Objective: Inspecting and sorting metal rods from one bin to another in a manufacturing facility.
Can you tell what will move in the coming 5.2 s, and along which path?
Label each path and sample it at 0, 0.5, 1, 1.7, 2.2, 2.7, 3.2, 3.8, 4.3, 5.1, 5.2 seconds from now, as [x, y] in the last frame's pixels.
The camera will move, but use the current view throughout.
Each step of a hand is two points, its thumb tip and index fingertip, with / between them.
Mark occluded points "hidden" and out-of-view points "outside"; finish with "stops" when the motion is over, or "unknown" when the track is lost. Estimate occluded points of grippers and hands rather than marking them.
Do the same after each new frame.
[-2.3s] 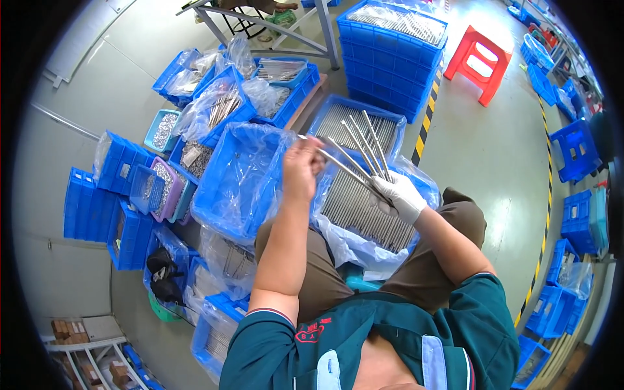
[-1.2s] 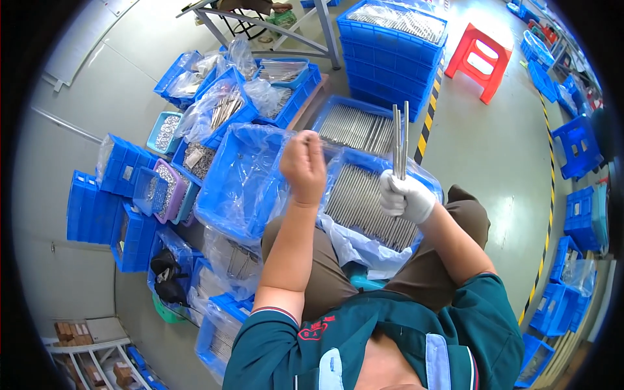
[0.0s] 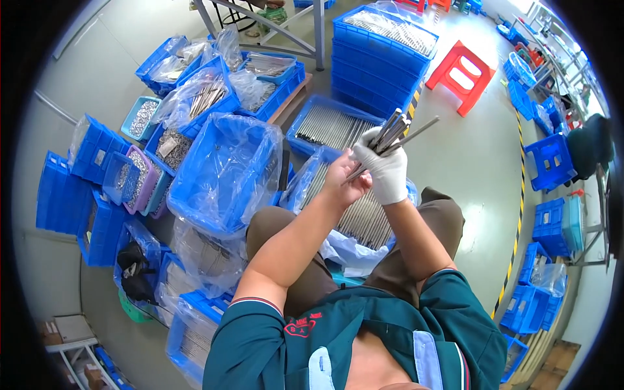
bundle of metal rods: [382, 142] [376, 160] [354, 225] [354, 167] [357, 162] [360, 155] [362, 155] [360, 160] [362, 163] stops
small metal ring gauge: hidden hidden hidden [303, 156] [313, 151] [315, 149] [317, 146] [321, 143] [328, 151] [328, 148] [331, 153]
left hand: [348, 148]/[368, 153] [344, 156]/[342, 170] [348, 185]/[337, 191] [289, 136]/[310, 142] [301, 137]/[317, 141] [317, 139]/[322, 135] [315, 141]/[317, 144] [319, 142]/[323, 143] [328, 152]/[332, 152] [328, 150]/[328, 148] [332, 156]/[332, 154]
right hand: [358, 146]/[365, 139] [421, 116]/[406, 121] [369, 230]/[356, 245] [363, 186]/[367, 191] [365, 181]/[372, 183] [366, 176]/[374, 177] [371, 175]/[373, 176] [369, 181]/[373, 180] [372, 182]/[377, 179] [371, 183]/[378, 183] [371, 184]/[378, 184]

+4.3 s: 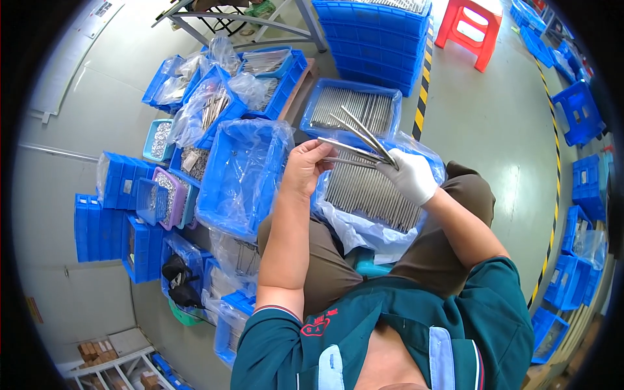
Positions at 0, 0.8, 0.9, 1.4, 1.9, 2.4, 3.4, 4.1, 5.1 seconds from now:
bundle of metal rods: [367, 148] [366, 150] [363, 151] [356, 164] [359, 175] [358, 179] [355, 196] [384, 148] [393, 115]
small metal ring gauge: [328, 142] [325, 141] [329, 145] [317, 138] [320, 154] [325, 159] [330, 170] [304, 130] [295, 145]
left hand: [328, 143]/[332, 143] [325, 143]/[326, 140] [330, 148]/[331, 145] [314, 138]/[318, 137] [318, 152]/[319, 150] [326, 157]/[324, 161] [334, 173]/[334, 171] [302, 131]/[307, 135] [292, 139]/[300, 151]
right hand: [380, 166]/[387, 162] [381, 167]/[390, 166] [380, 168]/[390, 167] [375, 179]/[379, 176] [379, 188]/[385, 188] [378, 190]/[385, 185] [375, 205]/[379, 199] [379, 152]/[375, 154] [387, 125]/[392, 127]

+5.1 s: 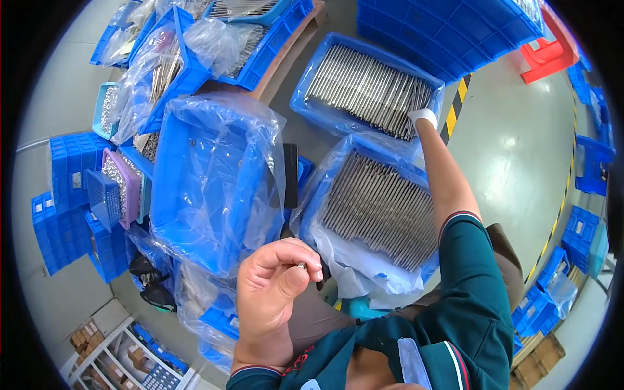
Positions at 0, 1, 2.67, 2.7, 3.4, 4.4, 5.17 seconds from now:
bundle of metal rods: hidden hidden hidden hidden hidden [419, 205] [398, 226]
small metal ring gauge: [302, 265] [309, 275] hidden hidden hidden [288, 245] [293, 208]
left hand: [301, 272]/[310, 264] [310, 283]/[319, 275] [340, 256]/[346, 251] [326, 255]/[335, 251] [279, 250]/[291, 249] [286, 256]/[302, 248] [294, 212]/[306, 216]
right hand: [409, 114]/[414, 116] [421, 116]/[416, 104] [433, 227]/[438, 223] [429, 226]/[435, 223] [422, 220]/[428, 222] [414, 219]/[419, 219] [391, 220]/[387, 223]

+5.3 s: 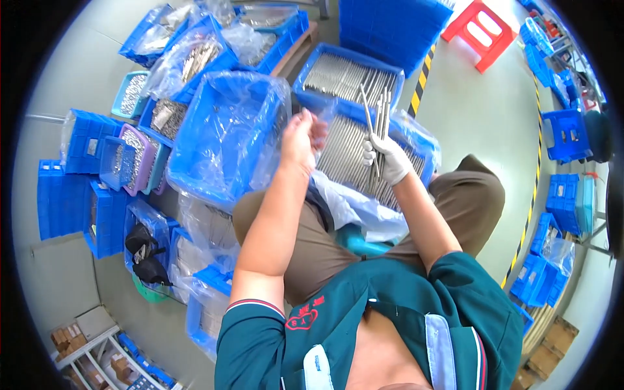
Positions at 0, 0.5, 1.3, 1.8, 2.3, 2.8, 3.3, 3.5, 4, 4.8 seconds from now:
bundle of metal rods: [378, 135] [384, 97] [387, 126] [395, 137] [398, 156] [400, 141] [390, 134] [388, 137] [386, 148] [422, 114]
small metal ring gauge: [305, 111] [313, 104] [328, 90] hidden hidden hidden hidden hidden hidden hidden
left hand: [306, 112]/[314, 119] [328, 101]/[338, 107] [333, 94]/[343, 98] [369, 109]/[366, 109] [350, 95]/[354, 103] [340, 91]/[343, 98] [363, 101]/[360, 97] [373, 99]/[373, 94] [375, 107]/[374, 112] [397, 113]/[393, 114]
right hand: [375, 136]/[369, 138] [339, 120]/[341, 124] [391, 158]/[391, 161] [398, 170]/[399, 169] [419, 179]/[403, 194] [419, 171]/[403, 183] [390, 152]/[398, 148] [393, 149]/[398, 143] [388, 153]/[390, 143] [417, 130]/[413, 152]

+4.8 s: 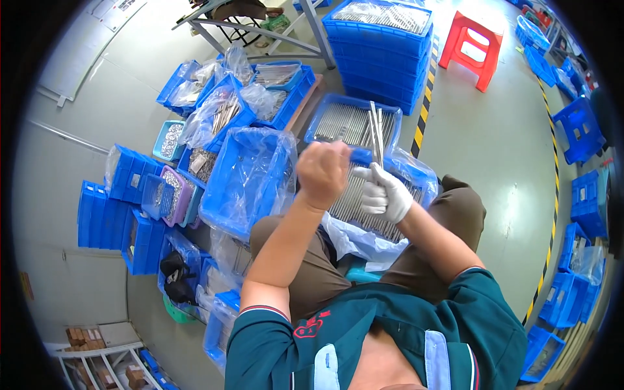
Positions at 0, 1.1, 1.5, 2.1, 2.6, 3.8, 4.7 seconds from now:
bundle of metal rods: [376, 146] [388, 152] [375, 147] [363, 143] [365, 147] [359, 151] [361, 152]
small metal ring gauge: hidden hidden hidden [301, 155] [306, 152] hidden [312, 147]
left hand: [347, 150]/[343, 151] [334, 164]/[358, 164] [343, 172]/[341, 167] [287, 143]/[304, 139] [283, 141]/[309, 137] [303, 139]/[307, 128] [306, 147]/[313, 146]
right hand: [381, 161]/[379, 181] [357, 176]/[360, 179] [365, 175]/[369, 177] [371, 166]/[375, 170] [372, 172]/[375, 174] [368, 174]/[376, 173] [376, 171]/[383, 165]

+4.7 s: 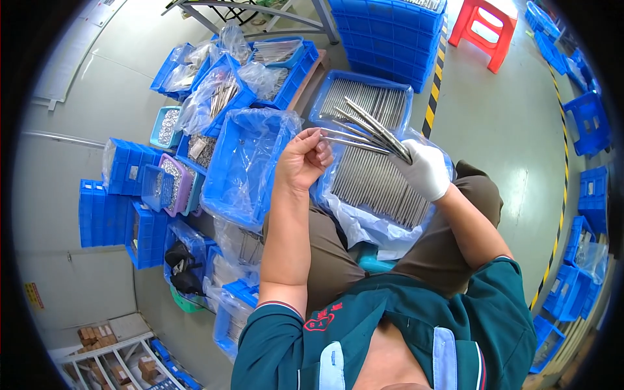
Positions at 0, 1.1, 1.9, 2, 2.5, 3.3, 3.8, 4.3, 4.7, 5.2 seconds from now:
bundle of metal rods: [375, 136] [370, 138] [367, 148] [364, 151] [364, 154] [367, 148] [374, 144] [377, 147] [371, 151] [367, 154]
small metal ring gauge: [321, 132] [318, 131] [314, 133] [320, 134] [322, 143] [319, 144] [328, 136] [299, 132] [314, 137] [317, 146]
left hand: [313, 132]/[321, 131] [314, 128]/[319, 130] [313, 133]/[314, 133] [318, 133]/[318, 135] [320, 142]/[322, 141] [312, 142]/[318, 143] [327, 137]/[331, 137] [305, 132]/[306, 132] [312, 136]/[316, 139] [315, 142]/[318, 146]
right hand: [392, 157]/[399, 151] [385, 162]/[395, 158] [386, 171]/[394, 165] [382, 173]/[390, 167] [383, 174]/[391, 170] [383, 169]/[389, 168] [385, 164]/[390, 162] [387, 162]/[391, 167] [383, 167]/[387, 165] [387, 173]/[391, 170]

